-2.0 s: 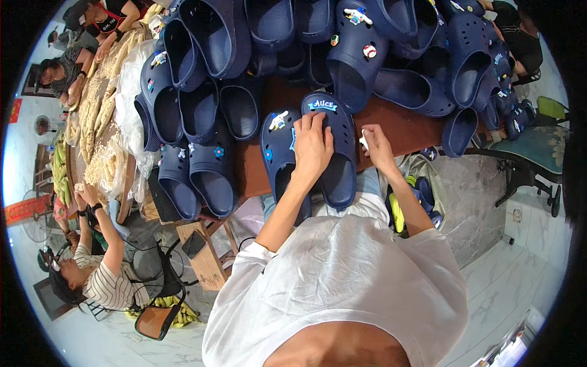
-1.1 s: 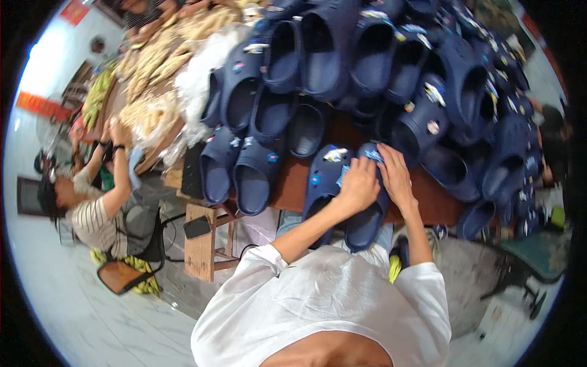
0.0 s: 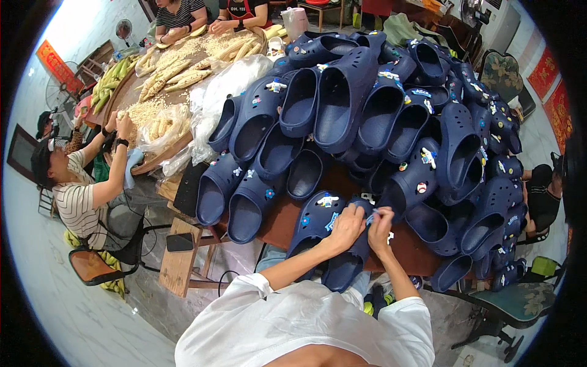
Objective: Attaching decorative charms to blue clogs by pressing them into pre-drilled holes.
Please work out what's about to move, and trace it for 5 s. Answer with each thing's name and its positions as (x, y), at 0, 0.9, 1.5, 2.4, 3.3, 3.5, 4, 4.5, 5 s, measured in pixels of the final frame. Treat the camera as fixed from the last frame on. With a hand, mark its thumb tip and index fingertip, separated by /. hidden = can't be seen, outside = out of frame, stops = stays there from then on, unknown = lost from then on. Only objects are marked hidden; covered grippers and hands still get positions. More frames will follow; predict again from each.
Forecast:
white cartoon dog charm: (327, 201) (327, 201) (327, 201) (333, 201) (333, 197) (334, 193) (338, 181) (336, 174) (336, 174)
left hand: (365, 221)/(360, 216) (356, 225)/(357, 218) (352, 189)/(353, 183) (327, 207)/(330, 192) (337, 198)/(331, 192) (338, 194)/(332, 190) (339, 192)/(337, 185) (307, 217)/(303, 218) (308, 208)/(299, 216)
right hand: (373, 214)/(377, 213) (369, 217)/(368, 210) (372, 214)/(370, 208) (336, 227)/(334, 219) (344, 218)/(344, 212) (341, 218)/(341, 213) (345, 221)/(345, 215) (317, 246)/(322, 227) (320, 245)/(324, 228)

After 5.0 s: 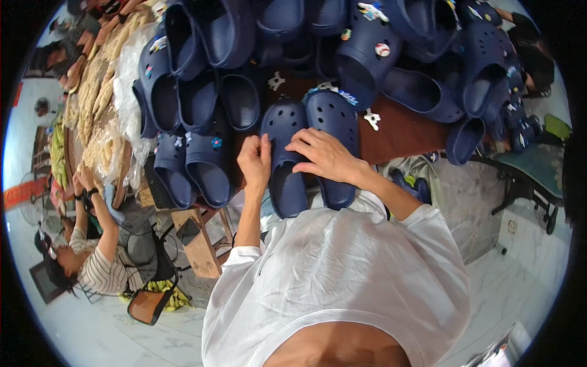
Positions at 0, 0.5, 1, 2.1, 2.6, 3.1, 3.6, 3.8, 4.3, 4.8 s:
navy clog with Alice charm: (334, 145) (334, 145) (334, 145) (473, 85) (470, 50) (469, 60) stops
navy clog: (285, 156) (285, 156) (286, 150) (301, 146) (298, 143) (299, 142) (295, 141) (276, 149) (273, 170) (271, 173)
left hand: (266, 134)/(261, 148) (303, 96)/(296, 90) (306, 186)/(299, 177) (297, 172)/(298, 158) (299, 171)/(294, 156) (304, 171)/(297, 156) (300, 170)/(291, 155) (285, 174)/(280, 162) (280, 194)/(275, 179) (279, 195)/(272, 181)
right hand: (297, 168)/(291, 148) (376, 127)/(380, 113) (359, 148)/(370, 134) (470, 114)/(489, 108) (470, 60)/(492, 63) (471, 79)/(489, 78) (448, 134)/(455, 127) (428, 124)/(447, 118) (380, 134)/(381, 122) (277, 102)/(274, 84)

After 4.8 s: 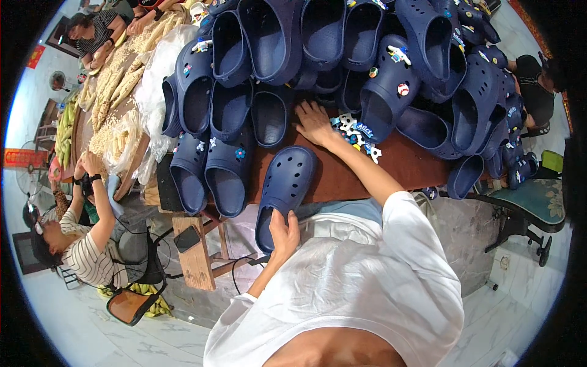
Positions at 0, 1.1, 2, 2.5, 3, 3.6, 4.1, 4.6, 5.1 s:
navy clog: (285, 191) (302, 173) (308, 161) stops
bunch of small shoe charms: (353, 136) (351, 146) (341, 147) (340, 143) (340, 147) (356, 149) (354, 158) (353, 152) (358, 157)
left hand: (290, 212)/(285, 198) (325, 185)/(312, 181) (336, 129)/(332, 112) (336, 126)/(337, 116) (324, 143)/(328, 130) (299, 184)/(305, 165) (299, 170)/(310, 148) (296, 164)/(306, 141) (307, 175)/(316, 158)
right hand: (297, 126)/(297, 109) (330, 155)/(333, 135) (346, 143)/(347, 132) (348, 127)/(351, 122) (352, 140)/(352, 126) (336, 159)/(335, 145) (336, 139)/(340, 122) (349, 171)/(352, 158) (338, 173)/(340, 163)

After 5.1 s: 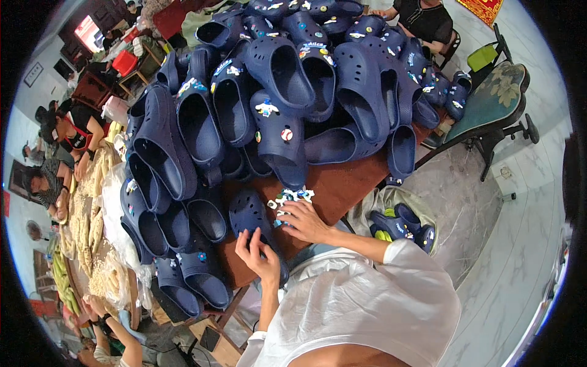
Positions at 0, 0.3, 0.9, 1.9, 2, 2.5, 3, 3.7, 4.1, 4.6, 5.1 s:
navy clog: (255, 229) (255, 229) (255, 229) (255, 229) (255, 229) (255, 236) (259, 237) (228, 248) (231, 251) stops
navy clog with red charm: (406, 96) (406, 96) (410, 90) (436, 105) (434, 118) (278, 202) (271, 211) (270, 224) (265, 228) stops
white cartoon dog charm: hidden hidden hidden hidden hidden (253, 163) (243, 180) (239, 194) (251, 205) (247, 207) (255, 200)
blue flower charm: hidden hidden hidden (453, 92) (456, 105) (296, 184) (283, 191) (264, 208) (252, 227) hidden hidden
left hand: (260, 245)/(257, 229) (306, 231)/(312, 217) (310, 229)/(313, 216) (301, 238)/(303, 224) (300, 236)/(303, 223) (256, 249)/(246, 237) (255, 250)/(247, 228) (235, 264)/(219, 246) (238, 268)/(219, 249) (261, 240)/(250, 224) (257, 196)/(240, 188)
right hand: (287, 227)/(283, 219) (369, 187)/(369, 183) (402, 104)/(405, 106) (423, 144)/(425, 141) (418, 165)/(422, 159) (330, 254)/(333, 242) (317, 255)/(318, 243) (297, 265)/(297, 251) (292, 271)/(283, 258) (283, 208)/(279, 200) (262, 201)/(253, 190)

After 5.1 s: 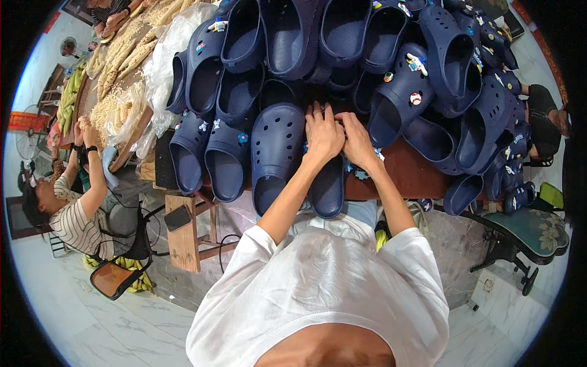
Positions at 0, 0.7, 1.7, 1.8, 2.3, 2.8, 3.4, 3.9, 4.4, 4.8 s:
navy clog with flower charms: (463, 195) (463, 195) (463, 195) (463, 195) (463, 195) (463, 195) (463, 195) (463, 195) (458, 187) (454, 186)
left hand: (334, 123)/(323, 104) (329, 115)/(324, 104) (368, 148)/(373, 141) (365, 159)/(370, 150) (360, 180)/(363, 172) (361, 177)/(363, 170) (361, 177)/(366, 173) (357, 187)/(368, 183) stops
right hand: (336, 132)/(336, 116) (341, 122)/(346, 117) (383, 149)/(382, 140) (379, 139)/(378, 131) (298, 159)/(305, 134) (299, 145)/(301, 139) (349, 127)/(356, 128) (400, 168)/(400, 166) (463, 190)/(474, 194) (457, 197)/(461, 198)

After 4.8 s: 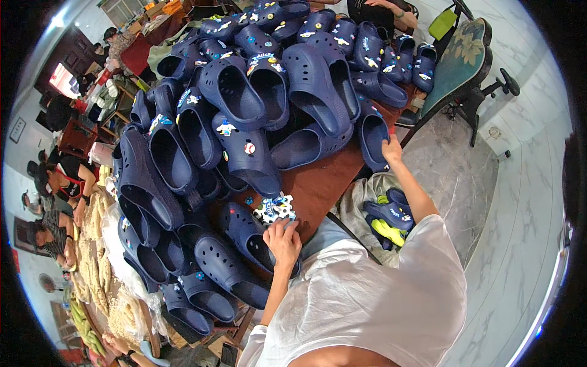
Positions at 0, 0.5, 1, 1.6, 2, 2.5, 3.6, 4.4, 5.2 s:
navy clog: (228, 270) (228, 270) (228, 270) (228, 270) hidden hidden hidden (223, 258) (363, 163)
navy clog with red charm: (250, 236) (250, 236) (250, 236) (250, 236) (248, 224) (292, 219) (384, 136) (362, 143) (362, 143)
navy clog with flower charms: (373, 136) (380, 143) (343, 173) (249, 237) (242, 260) (235, 265) hidden (237, 299) (240, 259)
left hand: (292, 232)/(295, 222) (293, 233)/(296, 223) (312, 240)/(286, 218) (265, 262)/(255, 255) (263, 277)/(251, 275) (263, 277)/(252, 276) unknown
right hand: (384, 140)/(389, 135) (387, 162)/(391, 160) (357, 206)/(362, 190) (294, 243)/(290, 226) (275, 238)/(271, 225) (327, 225)/(321, 208) (384, 126)/(392, 121) (259, 284)/(250, 255) (373, 186)/(373, 175)

